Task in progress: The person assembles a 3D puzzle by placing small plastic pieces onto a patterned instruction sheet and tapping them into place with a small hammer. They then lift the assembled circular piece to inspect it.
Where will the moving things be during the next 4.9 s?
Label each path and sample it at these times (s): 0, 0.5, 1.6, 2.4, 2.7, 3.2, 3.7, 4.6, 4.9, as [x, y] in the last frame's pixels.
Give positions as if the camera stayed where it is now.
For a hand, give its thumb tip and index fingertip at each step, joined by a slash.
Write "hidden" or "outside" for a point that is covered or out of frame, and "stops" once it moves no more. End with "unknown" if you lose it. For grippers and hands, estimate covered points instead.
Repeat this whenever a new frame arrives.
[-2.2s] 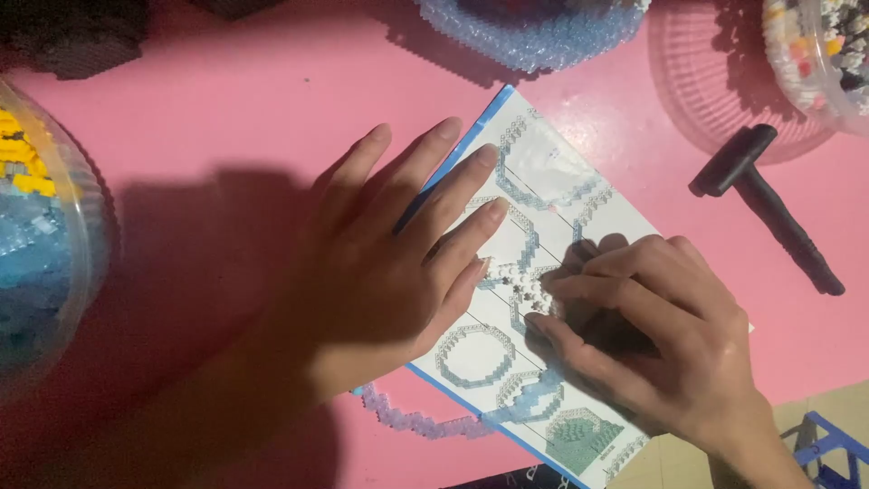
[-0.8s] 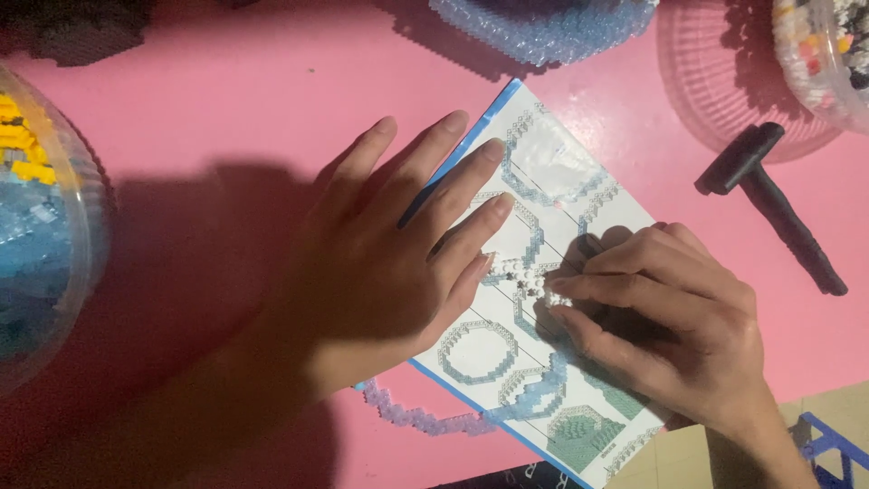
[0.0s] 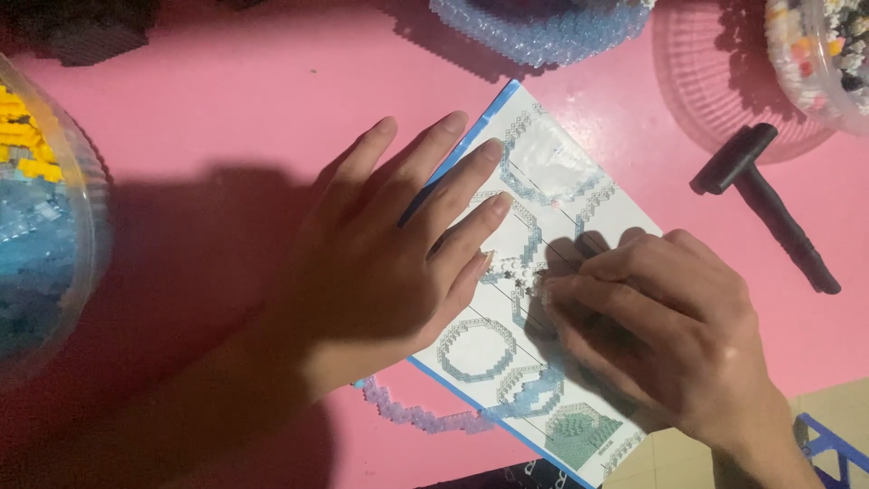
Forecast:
small black hammer: [766, 202] [766, 202] [715, 279] [608, 359] [684, 322] [770, 209] stops
thin ring of white, blue and purple blocks: [516, 405] [512, 410] [560, 438] [535, 434] [537, 437] [540, 404] [509, 395] stops
left hand: [491, 240]/[501, 206] [492, 242]/[503, 203] [472, 296]/[502, 201] [478, 280]/[493, 214] [489, 297]/[490, 208] [483, 263]/[476, 204] [454, 329]/[471, 232] [462, 345]/[476, 230] [471, 348]/[477, 208]
right hand: [552, 319]/[560, 290] [546, 292]/[558, 296] [730, 356]/[785, 330] [644, 415]/[644, 384] [688, 366]/[668, 402] [701, 301]/[695, 310] [524, 343]/[529, 292] [507, 368]/[497, 277] [512, 360]/[502, 274]

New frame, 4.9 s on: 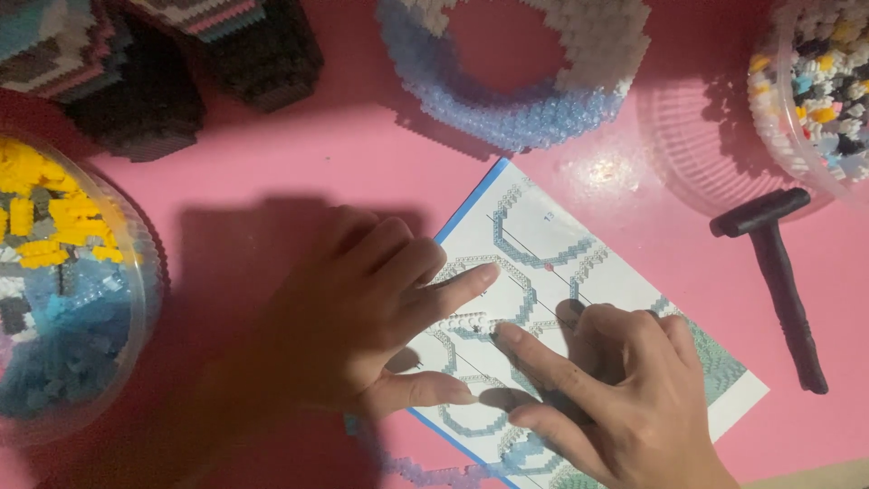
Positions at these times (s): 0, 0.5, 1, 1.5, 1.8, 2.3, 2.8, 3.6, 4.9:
left hand: [482, 404]/[486, 273] [466, 394]/[482, 276] [474, 412]/[487, 268] [467, 413]/[480, 301] [462, 415]/[489, 280] [461, 411]/[494, 275] [462, 406]/[493, 278] [462, 407]/[482, 276] [472, 403]/[493, 271]
right hand: [523, 416]/[513, 330] [516, 405]/[513, 330] [530, 412]/[526, 340] [515, 404]/[510, 352] [507, 396]/[509, 349] [507, 396]/[509, 349] [502, 397]/[504, 349] [516, 409]/[519, 362] [505, 407]/[516, 354]

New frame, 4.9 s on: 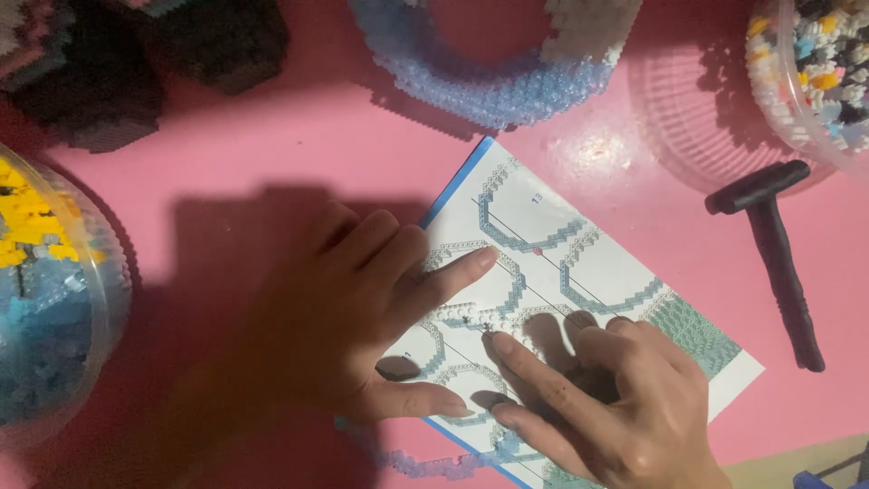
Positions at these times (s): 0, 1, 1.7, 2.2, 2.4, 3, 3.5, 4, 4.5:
left hand: [462, 397]/[479, 260] [458, 407]/[487, 258] [471, 396]/[483, 262] [469, 395]/[483, 261] [465, 398]/[481, 264] [461, 404]/[489, 262] [454, 408]/[491, 270] [464, 377]/[496, 256] [464, 347]/[498, 266]
right hand: [496, 400]/[506, 344] [529, 353]/[520, 344] [516, 376]/[514, 345] [526, 394]/[531, 359] [539, 344]/[517, 359] [528, 400]/[532, 352] [620, 382]/[596, 377] [609, 366]/[595, 371] [560, 368]/[605, 413]

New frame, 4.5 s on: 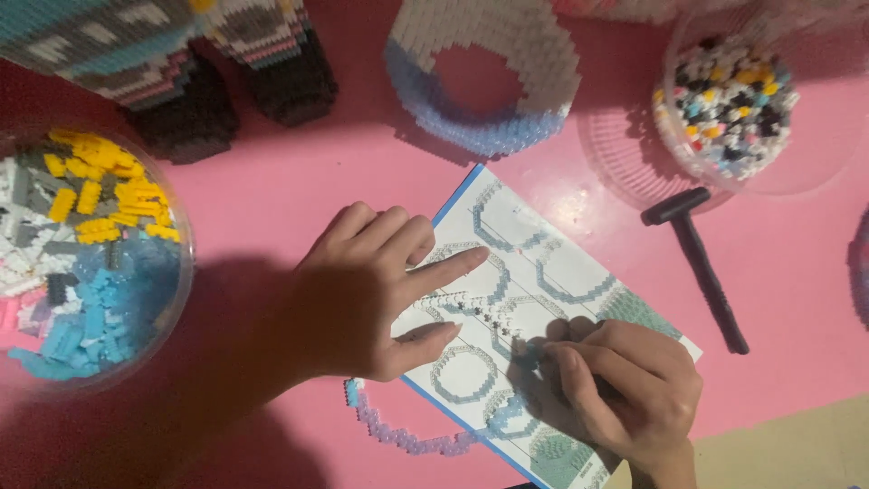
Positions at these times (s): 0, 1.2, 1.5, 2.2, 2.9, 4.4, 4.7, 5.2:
thin ring of white, blue and purple blocks: [508, 412] [508, 412] [509, 408] [513, 394] [512, 399] [508, 396] [510, 398] [502, 405]
tiny white block: hidden hidden hidden [550, 315] [546, 316] [509, 323] [510, 324] hidden
left hand: [457, 323]/[482, 255] [440, 279]/[454, 245] [463, 393]/[373, 391] [508, 374]/[488, 346] [498, 421]/[506, 310] [495, 420]/[505, 304] [501, 425]/[503, 306] [497, 413]/[503, 304]
right hand: [532, 341]/[561, 347] [754, 115]/[760, 119] [609, 337]/[607, 311] [556, 329]/[558, 297] [565, 320]/[552, 306] [534, 328]/[518, 312] [534, 334]/[522, 312] [533, 352]/[525, 323]

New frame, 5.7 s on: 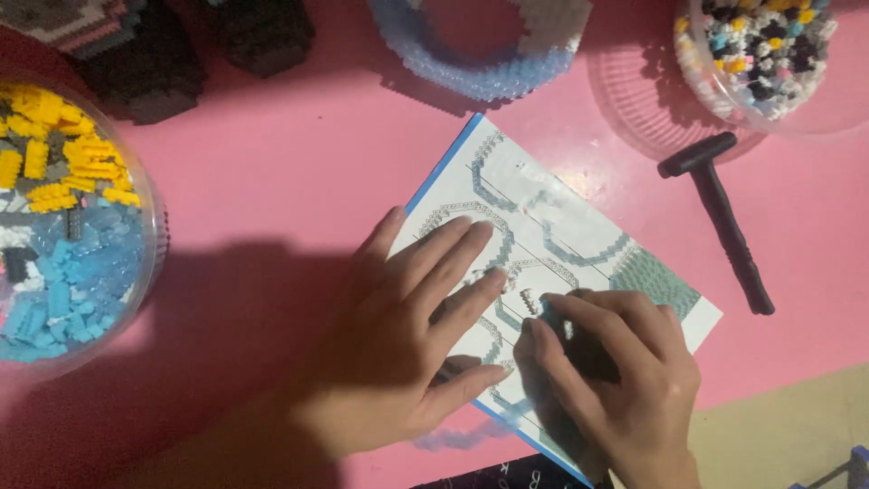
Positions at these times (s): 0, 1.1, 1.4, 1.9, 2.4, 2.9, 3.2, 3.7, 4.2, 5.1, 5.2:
small black hammer: [721, 217] [576, 333] [573, 333] [692, 234] [681, 229] [681, 229] [681, 229] [681, 229] [681, 229] [686, 229] [694, 226]
thin ring of white, blue and purple blocks: [505, 417] [534, 421] [532, 420] [537, 414] [511, 435] [509, 427] [513, 424] [513, 421] [511, 421] [528, 394] [532, 394]
left hand: [506, 369]/[503, 277] [495, 361]/[458, 307] [495, 361]/[463, 300] [462, 364]/[477, 293] [470, 316]/[467, 292] [461, 298]/[475, 288] [463, 296]/[474, 284] [466, 295]/[476, 283] [461, 295]/[475, 284] [482, 375]/[476, 243] [491, 387]/[488, 254]
right hand: [535, 321]/[546, 309] [652, 388]/[634, 364] [640, 377]/[623, 359] [705, 273]/[732, 268] [512, 304]/[522, 282] [512, 310]/[514, 298] [513, 310]/[522, 301] [513, 311]/[523, 303] [509, 310]/[518, 306] [730, 273]/[773, 253] [739, 279]/[752, 269]

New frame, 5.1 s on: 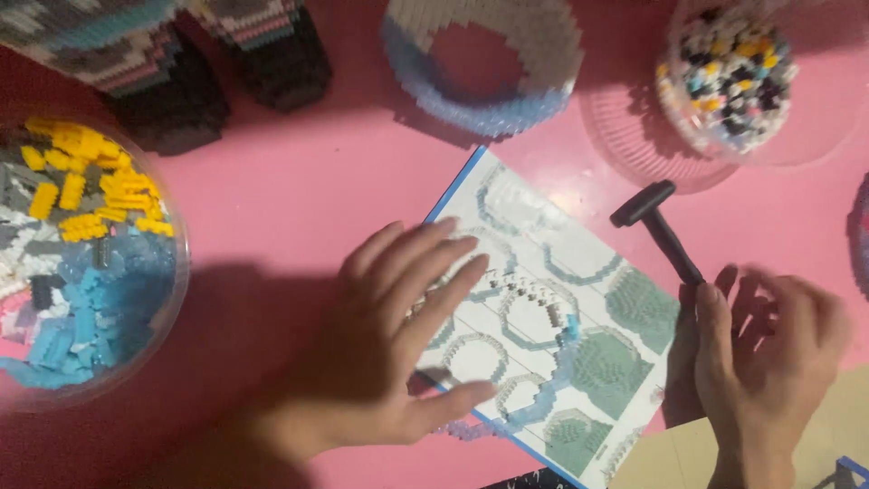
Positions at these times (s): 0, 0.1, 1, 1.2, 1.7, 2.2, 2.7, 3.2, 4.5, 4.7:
small black hammer: [672, 247] [679, 245] [673, 338] [671, 359] [764, 281] [673, 355] [677, 278] [718, 222] [642, 228] [642, 228]
thin ring of white, blue and purple blocks: [538, 405] [541, 405] [544, 413] [545, 418] [559, 415] [564, 407] [564, 405] [553, 466] [520, 391] [517, 384]
left hand: [493, 388]/[484, 264] [502, 399]/[496, 274] [495, 422]/[497, 275] [497, 425]/[495, 277] [416, 400]/[420, 342] [533, 472]/[421, 340] [520, 452]/[394, 333] [518, 482]/[407, 379] [512, 395]/[451, 290] [465, 336]/[430, 278]
right hand: [714, 288]/[751, 269] [722, 294]/[733, 284] unknown

